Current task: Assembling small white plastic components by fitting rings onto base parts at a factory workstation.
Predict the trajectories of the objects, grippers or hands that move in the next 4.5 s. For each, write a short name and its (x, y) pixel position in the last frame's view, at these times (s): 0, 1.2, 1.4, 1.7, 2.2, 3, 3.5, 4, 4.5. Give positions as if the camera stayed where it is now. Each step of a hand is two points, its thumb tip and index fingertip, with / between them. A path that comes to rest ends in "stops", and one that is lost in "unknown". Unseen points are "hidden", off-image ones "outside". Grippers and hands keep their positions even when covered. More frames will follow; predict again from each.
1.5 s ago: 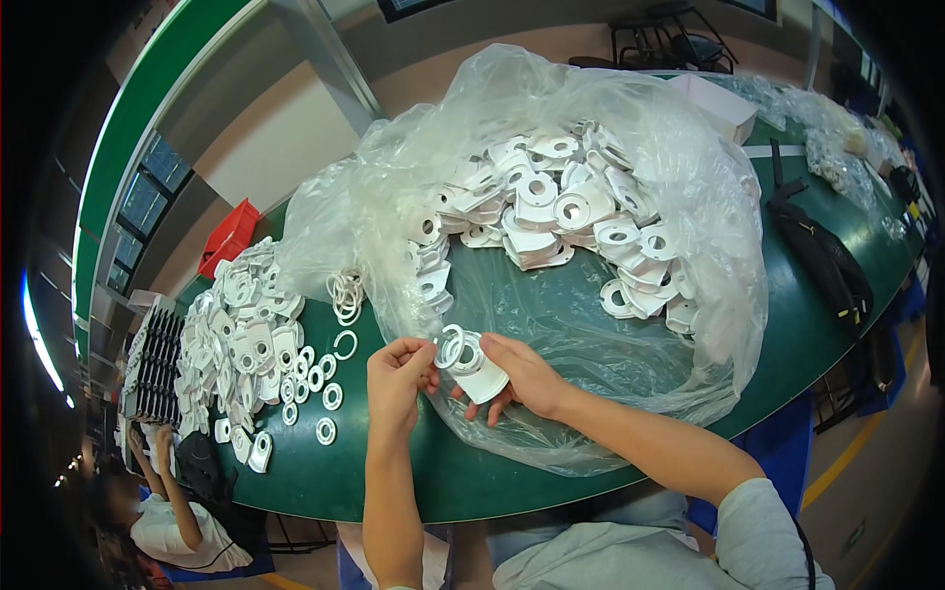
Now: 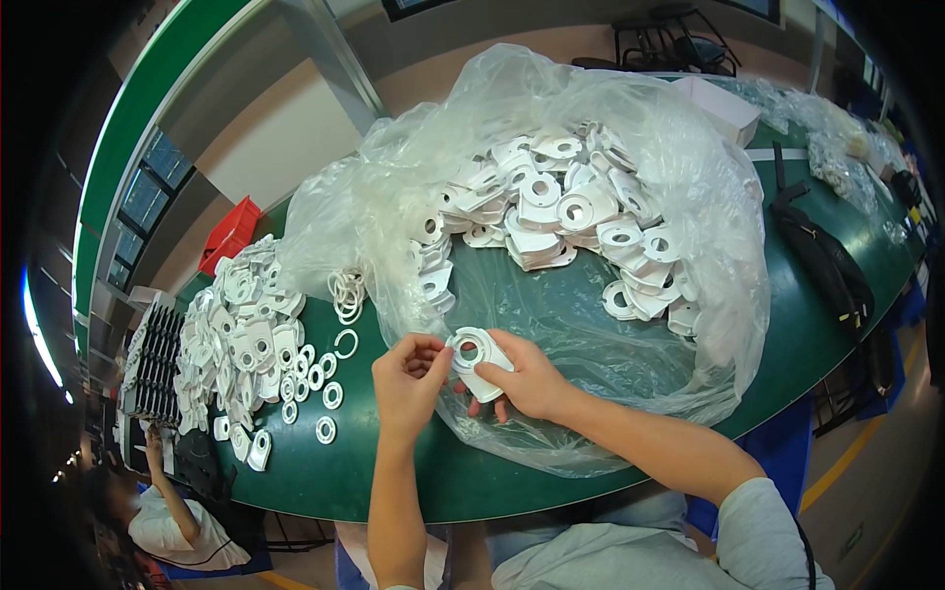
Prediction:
white plastic base plate: (480, 364) (488, 362) (484, 372) (486, 384) (484, 367) (436, 378) (278, 356) hidden hidden
white split ring: (467, 350) (476, 340) (475, 352) (475, 366) (472, 355) (424, 381) hidden hidden hidden
left hand: (448, 349)/(442, 349) (456, 354)/(455, 333) (457, 358)/(458, 339) (463, 357)/(460, 348) (473, 373)/(466, 339) (400, 398)/(394, 372) (269, 358)/(270, 359) (331, 382)/(312, 360) (384, 425)/(379, 404)
right hand: (477, 366)/(463, 348) (482, 344)/(470, 353) (476, 351)/(469, 365) (478, 351)/(474, 379) (490, 327)/(475, 365) (485, 372)/(476, 379) (492, 373)/(483, 384) (483, 376)/(480, 387) (471, 381)/(468, 384)

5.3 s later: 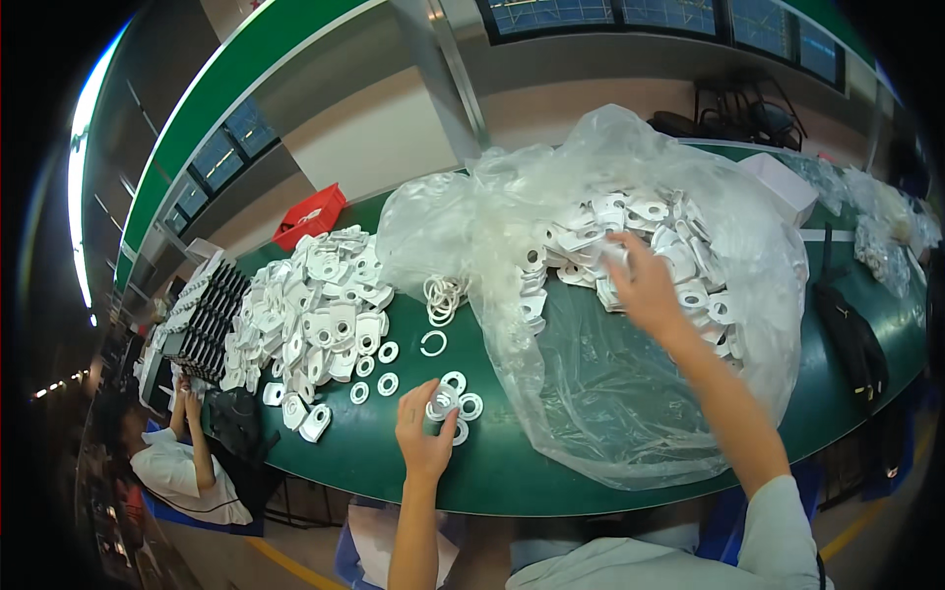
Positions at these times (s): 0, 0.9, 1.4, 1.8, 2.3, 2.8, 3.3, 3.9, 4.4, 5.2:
white plastic base plate: (610, 257) (556, 388) (564, 378) (559, 379) stops
white split ring: (433, 344) (433, 344) (435, 337) (497, 340) (518, 365) (509, 366) (535, 375) (548, 378) (547, 385) (558, 368)
white flat washer: (440, 404) (540, 388) (549, 378) (546, 377) (545, 375) (541, 375) (543, 377) (542, 379) (545, 375) (551, 369)
left hand: (455, 412)/(438, 384) (527, 378)/(525, 368) (439, 345)/(429, 344) (482, 329)/(486, 329) (511, 350)/(516, 345) (505, 350)/(513, 345) (529, 359)/(527, 356) (540, 367)/(538, 360) stops
right hand: (608, 271)/(609, 247) (548, 382)/(549, 377) (558, 370)/(557, 371) (571, 351)/(553, 365) (565, 351)/(551, 365) (560, 353)/(549, 366) (561, 353)/(549, 367) (562, 353)/(549, 367) (550, 375)/(549, 370) (547, 384)/(546, 373)

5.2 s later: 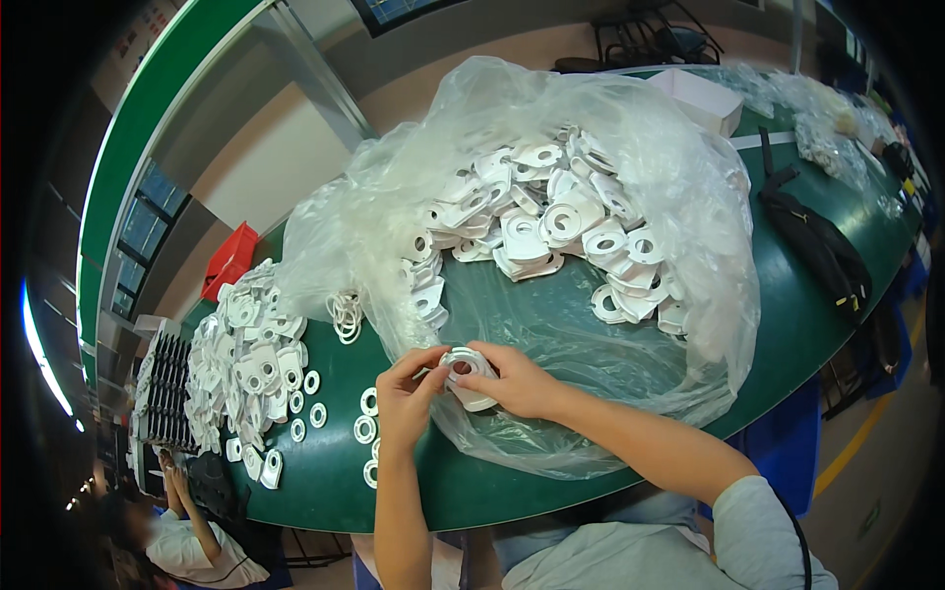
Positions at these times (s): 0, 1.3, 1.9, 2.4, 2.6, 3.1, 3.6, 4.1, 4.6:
white plastic base plate: (471, 379) (472, 393) (462, 377) (461, 379) (473, 379) (466, 364) (225, 364) hidden hidden
left hand: (443, 369)/(445, 353) (448, 366)/(453, 363) (443, 382)/(440, 367) (446, 385)/(443, 370) (449, 369)/(447, 349) (455, 371)/(448, 342) (225, 366)/(211, 363) (370, 330)/(351, 308) (352, 381)/(340, 371)
right hand: (458, 383)/(457, 370) (460, 367)/(465, 388) (475, 380)/(462, 363) (475, 382)/(465, 368) (471, 372)/(461, 369) (475, 373)/(460, 349) (475, 377)/(458, 357) (467, 396)/(456, 383) (469, 391)/(461, 385)

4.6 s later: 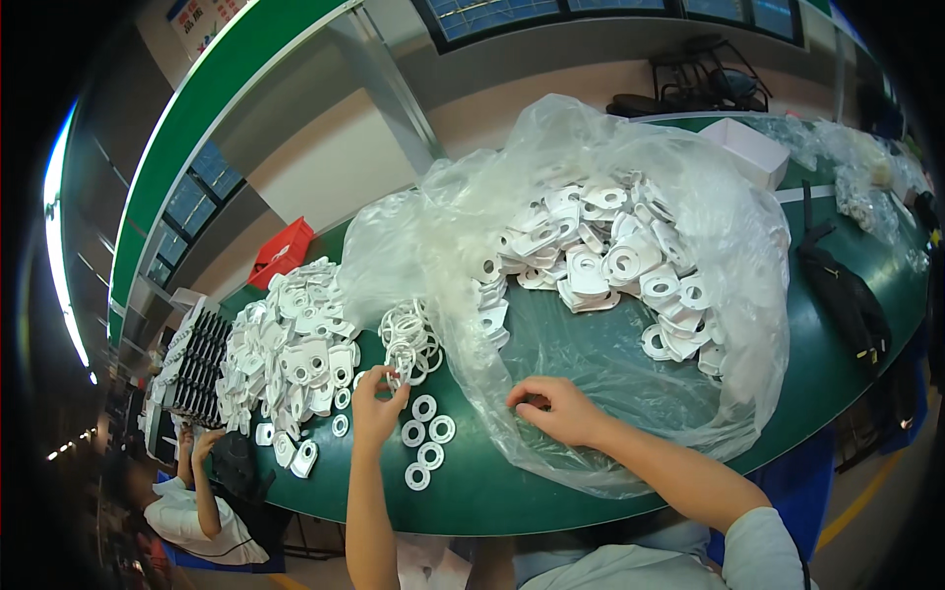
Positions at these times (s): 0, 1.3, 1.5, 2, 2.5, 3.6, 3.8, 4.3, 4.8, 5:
white flat washer: (412, 434) (412, 434) (412, 434) (416, 433) (528, 375) (534, 380) (533, 380) (532, 360) (535, 364) (534, 368)
white plastic base plate: hidden hidden (619, 259) (595, 299) (538, 385) (544, 390) (543, 390) (537, 373) (541, 377) (540, 380)
white split ring: hidden hidden hidden hidden hidden (386, 408) (368, 403) (520, 362) (530, 364) (529, 367)
left hand: (403, 386)/(393, 375) (355, 370)/(344, 355) (376, 369)/(376, 356) (410, 432)/(401, 425) (519, 370)/(513, 360) (383, 418)/(379, 412) (358, 395)/(359, 390) (509, 372)/(513, 371) (521, 382)/(521, 381) (517, 383)/(514, 381)
right hand: (520, 409)/(512, 402) (631, 276)/(621, 241) (628, 277)/(616, 235) (585, 282)/(596, 274) (543, 394)/(533, 363) (545, 381)/(540, 369) (544, 380)/(540, 369) (544, 389)/(540, 353) stops

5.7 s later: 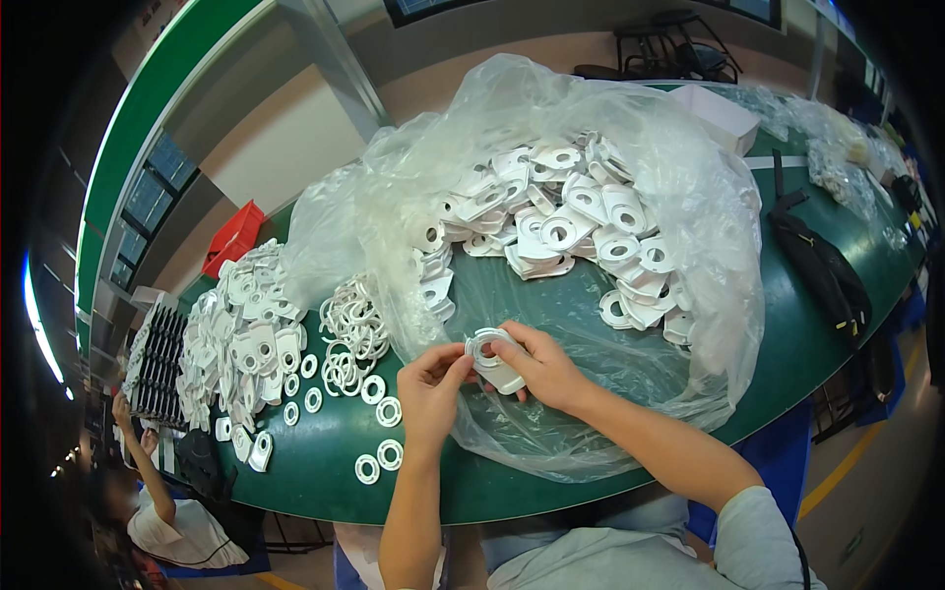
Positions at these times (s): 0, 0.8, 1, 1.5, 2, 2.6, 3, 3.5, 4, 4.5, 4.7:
white flat washer: (372, 389) (372, 389) (372, 389) (372, 389) (372, 389) (372, 389) (372, 389) (372, 389) (375, 393) (439, 307) (467, 325)
white flat washer: (489, 348) (485, 354) (485, 359) (480, 364) (483, 375) (483, 377) hidden hidden hidden hidden hidden
white plastic base plate: (496, 361) (497, 372) (495, 377) (493, 374) (496, 384) (495, 381) (354, 366) hidden hidden hidden hidden
white split ring: (486, 347) (484, 350) (483, 356) (479, 362) (481, 373) (481, 376) hidden hidden hidden hidden hidden
white plastic base plate: hidden hidden hidden hidden hidden hidden hidden (587, 210) (525, 254) (490, 334) (488, 335)
left hand: (467, 356)/(468, 347) (470, 359)/(471, 347) (471, 362)/(471, 352) (476, 379)/(469, 348) (492, 369)/(476, 364) (490, 380)/(487, 356) (325, 357)/(330, 355) (238, 360)/(228, 351) (380, 403)/(374, 394) (419, 311)/(431, 306) (442, 324)/(458, 317)
right hand: (493, 348)/(486, 350) (493, 347)/(491, 362) (490, 355)/(493, 370) (499, 345)/(491, 359) (494, 368)/(493, 378) (497, 356)/(500, 372) (499, 362)/(491, 371) (581, 244)/(569, 228) (518, 258)/(515, 253) (501, 342)/(488, 313) (502, 342)/(487, 305)

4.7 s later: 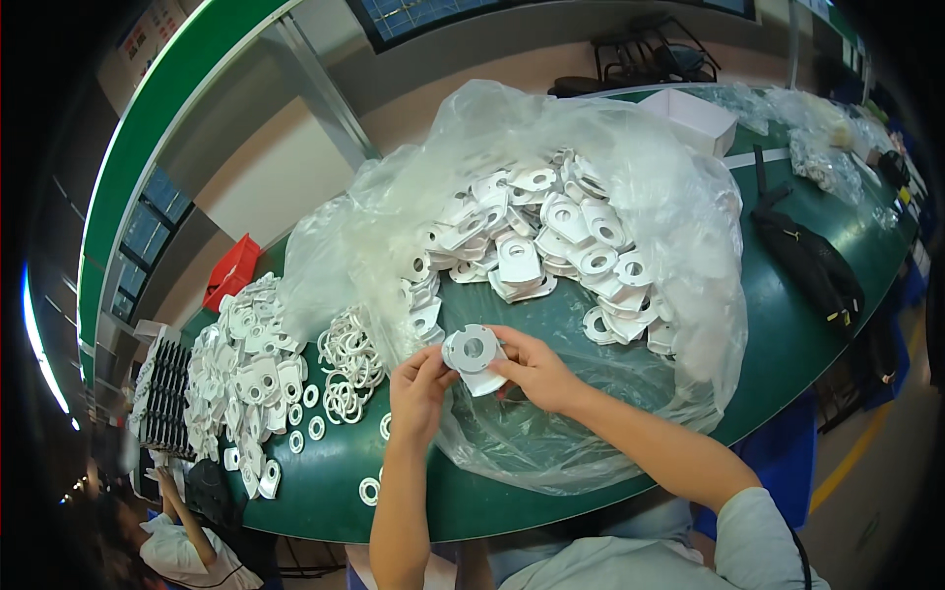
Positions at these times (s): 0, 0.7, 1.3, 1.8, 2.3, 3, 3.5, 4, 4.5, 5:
white flat washer: (455, 351) (470, 358) (483, 364) (485, 365) (481, 367) (484, 365) (482, 366) (481, 365) (487, 356) (486, 347)
white plastic base plate: (477, 358) (492, 387) (494, 377) (497, 377) (493, 379) (495, 377) (492, 377) (492, 377) (496, 368) (497, 364)
white split ring: hidden hidden hidden hidden hidden (327, 377) (326, 395) (326, 414) (398, 342) (481, 345)
left hand: (432, 351)/(447, 343) (466, 365)/(473, 365) (459, 364)/(461, 361) (482, 375)/(472, 346) (328, 402)/(320, 388) (323, 380)/(318, 376) (327, 349)/(323, 349) (329, 396)/(323, 397) (389, 348)/(397, 330) (461, 356)/(457, 340)
right hand: (490, 364)/(474, 330) (488, 362)/(466, 389) (490, 367)/(480, 366) (495, 359)/(484, 367) (495, 364)/(483, 364) (494, 364)/(481, 365) (492, 365)/(479, 367) (491, 364)/(478, 367) (500, 346)/(482, 356) (509, 336)/(485, 345)

